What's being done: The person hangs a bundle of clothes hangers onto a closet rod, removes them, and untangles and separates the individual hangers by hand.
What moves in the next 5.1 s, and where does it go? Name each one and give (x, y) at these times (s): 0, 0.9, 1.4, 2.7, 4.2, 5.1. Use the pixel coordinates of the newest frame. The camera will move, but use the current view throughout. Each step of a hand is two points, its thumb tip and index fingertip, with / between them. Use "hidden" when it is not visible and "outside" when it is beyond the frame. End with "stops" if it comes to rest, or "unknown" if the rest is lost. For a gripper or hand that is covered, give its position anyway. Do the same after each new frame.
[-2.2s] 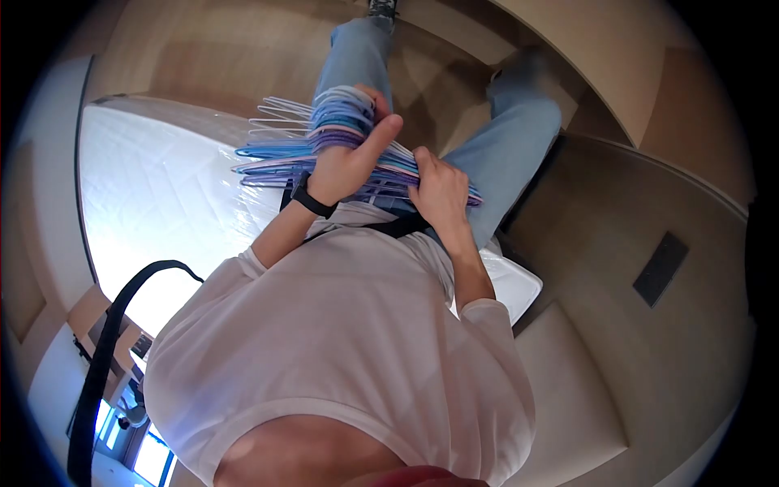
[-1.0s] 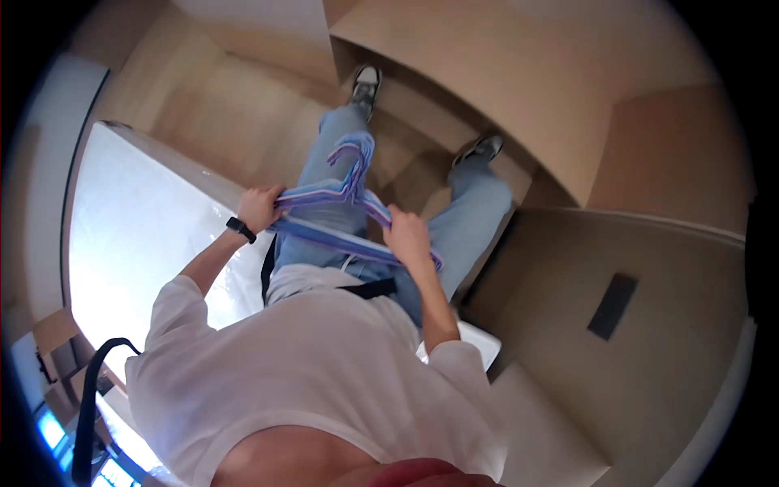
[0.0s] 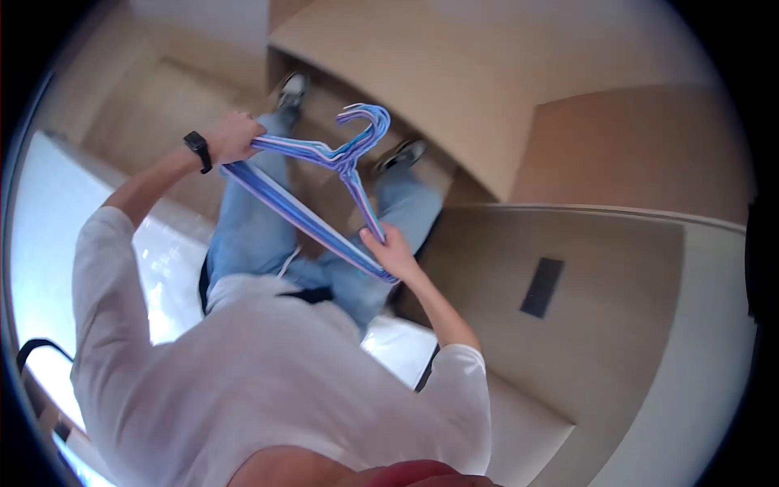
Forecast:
bundle of coloured wire hangers: (326, 185) hidden hidden hidden (436, 85) (417, 87)
left hand: (256, 147)/(250, 144) (294, 107)/(294, 80) (296, 106)/(291, 107) (289, 107)/(282, 110) (284, 119)/(278, 121) (272, 140)/(278, 126)

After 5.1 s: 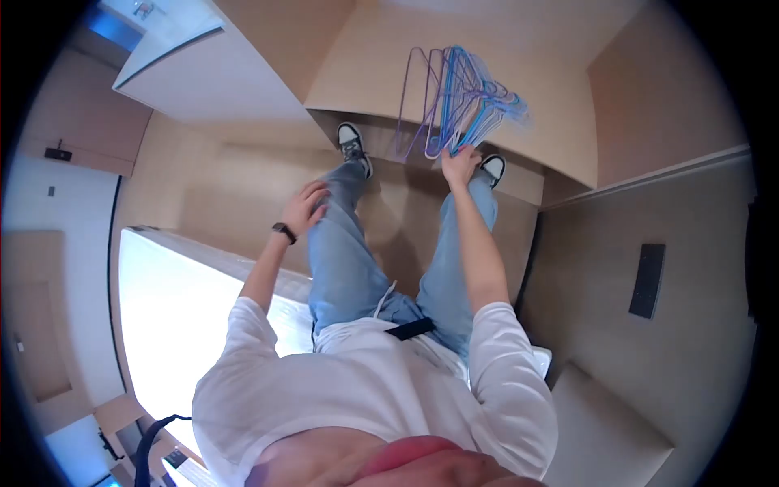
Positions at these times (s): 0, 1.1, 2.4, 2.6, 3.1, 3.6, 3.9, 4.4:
purple wire hanger: (409, 103) (402, 103) (393, 205) (450, 242) (495, 221) (414, 183) (453, 202) (449, 193)
left hand: (325, 206)/(327, 192) (380, 167)/(375, 157) (402, 300)/(399, 298) (413, 302)/(412, 294) (425, 278)/(430, 259) (428, 294)/(432, 313) (424, 250)/(432, 260) (424, 139)/(397, 118)
right hand: (444, 148)/(462, 148) (431, 172)/(435, 169) (390, 276)/(388, 241) (402, 277)/(405, 252) (429, 238)/(437, 232) (411, 251)/(417, 248) (428, 233)/(430, 231) (409, 238)/(419, 237)

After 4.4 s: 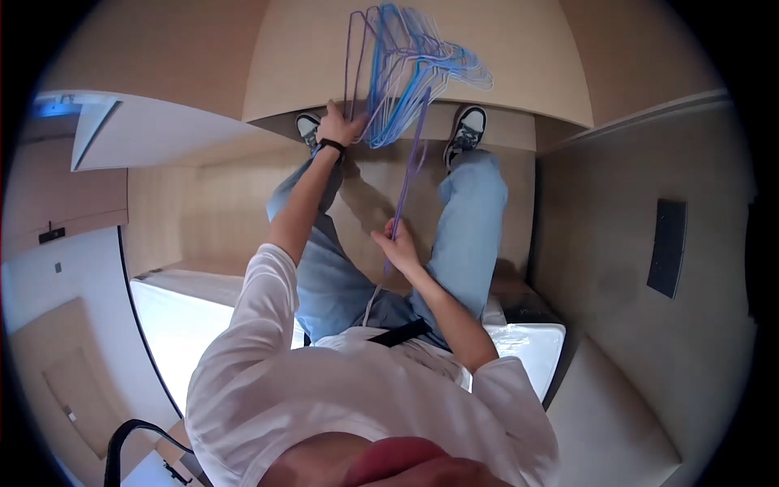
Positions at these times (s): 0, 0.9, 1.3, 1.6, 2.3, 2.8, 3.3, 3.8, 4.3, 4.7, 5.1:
purple wire hanger: (410, 170) (402, 208) (384, 199) (389, 207) (408, 217) (417, 228) (413, 242) (418, 236) (411, 245) (416, 248) (424, 242)
purple wire hanger: (357, 67) (347, 198) (365, 203) (373, 211) (394, 219) (406, 228) (403, 242) (411, 233) (401, 246) (406, 248) (416, 241)
purple wire hanger: (382, 79) (382, 79) (382, 79) (382, 79) (382, 79) (382, 79) (382, 79) (358, 47) (412, 232) (418, 230) (427, 230)
left hand: (365, 118)/(333, 104) (353, 243)/(348, 232) (381, 285)/(361, 260) (381, 286)/(371, 266) (376, 277)/(364, 259) (387, 276)/(374, 260) (348, 123)/(328, 114) (347, 99)/(337, 93) (369, 271)/(360, 242) (381, 285)/(373, 255) (370, 225)/(368, 217)
right hand: (374, 232)/(386, 229) (376, 233)/(374, 231) (362, 261)/(364, 247) (361, 277)/(365, 245) (427, 233)/(453, 198) (434, 250)/(426, 234) (425, 235)/(416, 244) (427, 232)/(418, 241) (423, 250)/(421, 223) (437, 236)/(426, 240) (467, 229)/(455, 234)

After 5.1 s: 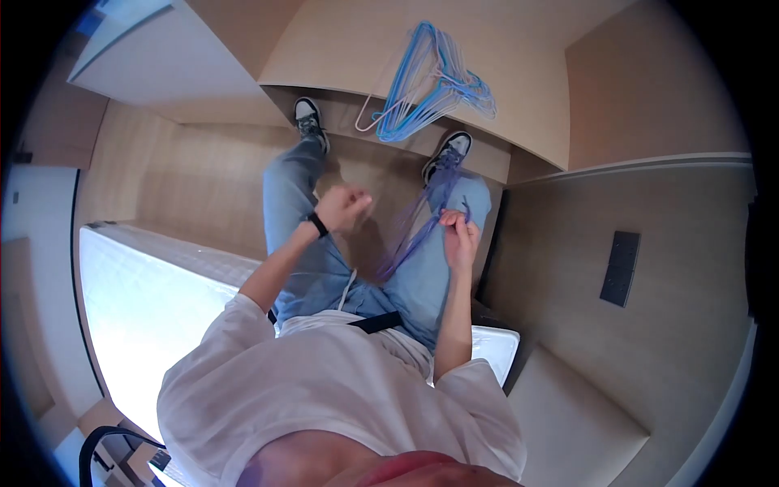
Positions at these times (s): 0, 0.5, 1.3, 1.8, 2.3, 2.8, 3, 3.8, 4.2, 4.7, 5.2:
purple wire hanger: (421, 225) (431, 210) (432, 210) (412, 224) (404, 235) (397, 237) (405, 237) (417, 221) (419, 220) (404, 231) (404, 232)
purple wire hanger: (417, 222) (428, 206) (429, 206) (408, 222) hidden hidden hidden hidden hidden hidden hidden
bright blue wire hanger: (408, 79) (408, 79) (418, 87) (406, 16) (403, 214) (394, 191) (401, 222) (410, 217) (412, 217) (397, 224) (396, 226)
teal wire hanger: hidden hidden (383, 57) (383, 57) (383, 57) (383, 57) (383, 57) (383, 57) (400, 46) (388, 37) (361, 34)
pale pink wire hanger: (387, 85) (389, 84) (345, 63) stops
left hand: (368, 204)/(365, 198) (388, 138)/(384, 134) (388, 128)/(372, 106) (393, 63)/(396, 63) (380, 252)/(375, 220) (364, 241)/(362, 227) (370, 266)/(360, 237) (377, 101)/(367, 81) (372, 74)/(360, 80) (340, 72)/(340, 93) (328, 77)/(331, 95)
right hand: (461, 219)/(450, 222) (457, 210)/(446, 219) (449, 212)/(440, 217) (440, 214)/(432, 215) (432, 208)/(430, 192) (424, 206)/(414, 198) (435, 204)/(427, 194) (430, 205)/(420, 210) (430, 207)/(420, 211) (417, 207)/(411, 197) (414, 205)/(409, 196)

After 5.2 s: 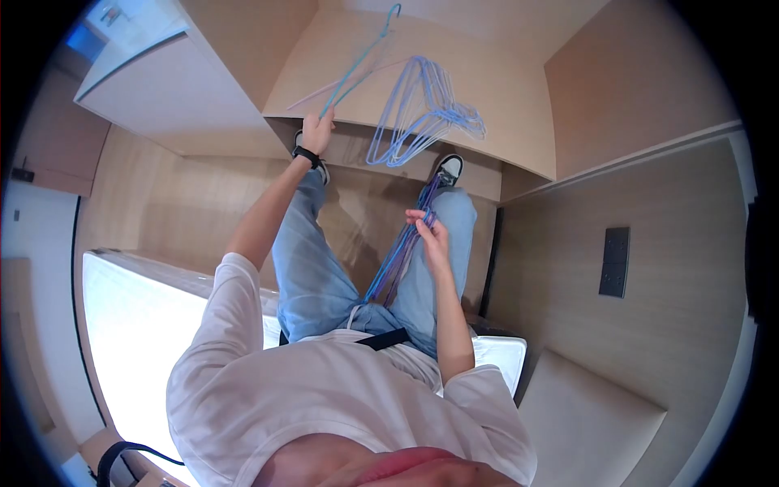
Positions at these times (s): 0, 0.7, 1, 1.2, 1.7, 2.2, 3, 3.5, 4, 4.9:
purple wire hanger: (409, 246) (412, 246) (413, 244) (413, 244) (417, 242) (418, 235) (428, 245) (432, 238) (424, 245) (418, 248)
bright blue wire hanger: (400, 242) (404, 244) (405, 242) (405, 241) (406, 247) (411, 232) (424, 238) (429, 232) (419, 242) (416, 239)
teal wire hanger: (359, 66) (362, 58) (367, 74) (370, 79) (389, 135) (407, 222) (415, 231) (433, 224) (419, 237) (420, 229)
pale pink wire hanger: (341, 84) (341, 84) (341, 84) (341, 84) (341, 84) (341, 84) (341, 84) (372, 120) (377, 124) (401, 233)
left hand: (331, 106)/(333, 124) (320, 89)/(324, 112) (336, 103)/(334, 123) (337, 109)/(334, 128) (349, 198)/(343, 207) (361, 267)/(347, 270) (358, 271)/(352, 270) (300, 127)/(298, 137) (302, 139)/(306, 157) (355, 245)/(351, 229)
right hand: (417, 221)/(411, 213) (418, 222)/(413, 214) (419, 223)/(413, 214) (418, 222)/(413, 214) (449, 222)/(440, 206) (451, 220)/(434, 214) (451, 220)/(441, 219) (449, 217)/(436, 223) (439, 219)/(427, 217) (441, 224)/(436, 221)

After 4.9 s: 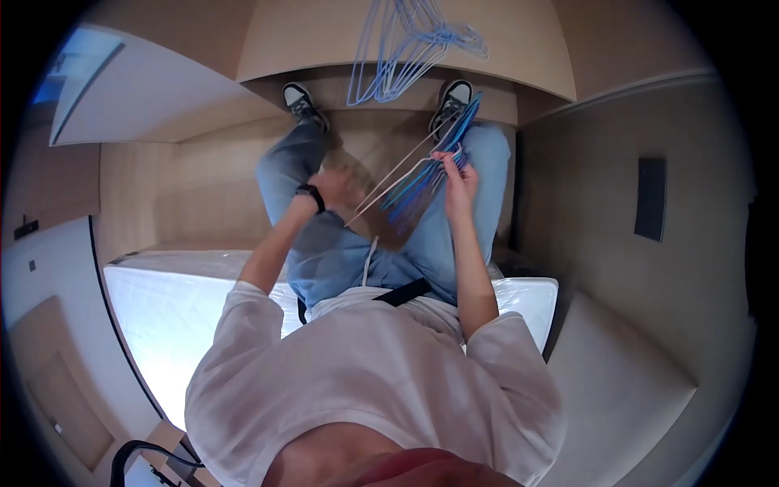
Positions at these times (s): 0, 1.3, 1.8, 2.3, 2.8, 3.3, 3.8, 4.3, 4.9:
purple wire hanger: (426, 189) (419, 199) (420, 200) (424, 190) (437, 178) (433, 182) (413, 197) (411, 194) (402, 193)
bright blue wire hanger: (422, 179) (412, 191) (414, 191) (420, 181) (434, 171) (429, 176) (410, 192) (410, 188) (399, 188)
teal wire hanger: (424, 168) (420, 168) (420, 171) (428, 163) (436, 159) (427, 167) (414, 179) (414, 175) (405, 175)
pale pink wire hanger: (399, 177) (400, 175) (403, 179) (407, 171) (426, 149) (421, 162) (406, 167) (408, 160) (401, 143)
light blue wire hanger: (369, 51) (394, 125) (399, 169) (406, 174) (418, 163) (412, 173) (408, 169) (407, 166) (403, 158)
left hand: (359, 194)/(352, 177) (342, 180)/(340, 184) (355, 211)/(347, 213) (367, 211)/(359, 214) (389, 207)/(387, 211) (383, 215)/(386, 218) (380, 211)/(383, 214) (382, 203)/(383, 208) (386, 198)/(385, 188)
right hand: (448, 158)/(442, 156) (439, 159)/(435, 144) (438, 160)/(431, 152) (441, 153)/(434, 146) (439, 149)/(431, 149) (434, 153)/(424, 150) (438, 151)/(426, 147) (429, 154)/(428, 148) (424, 160)/(420, 151)

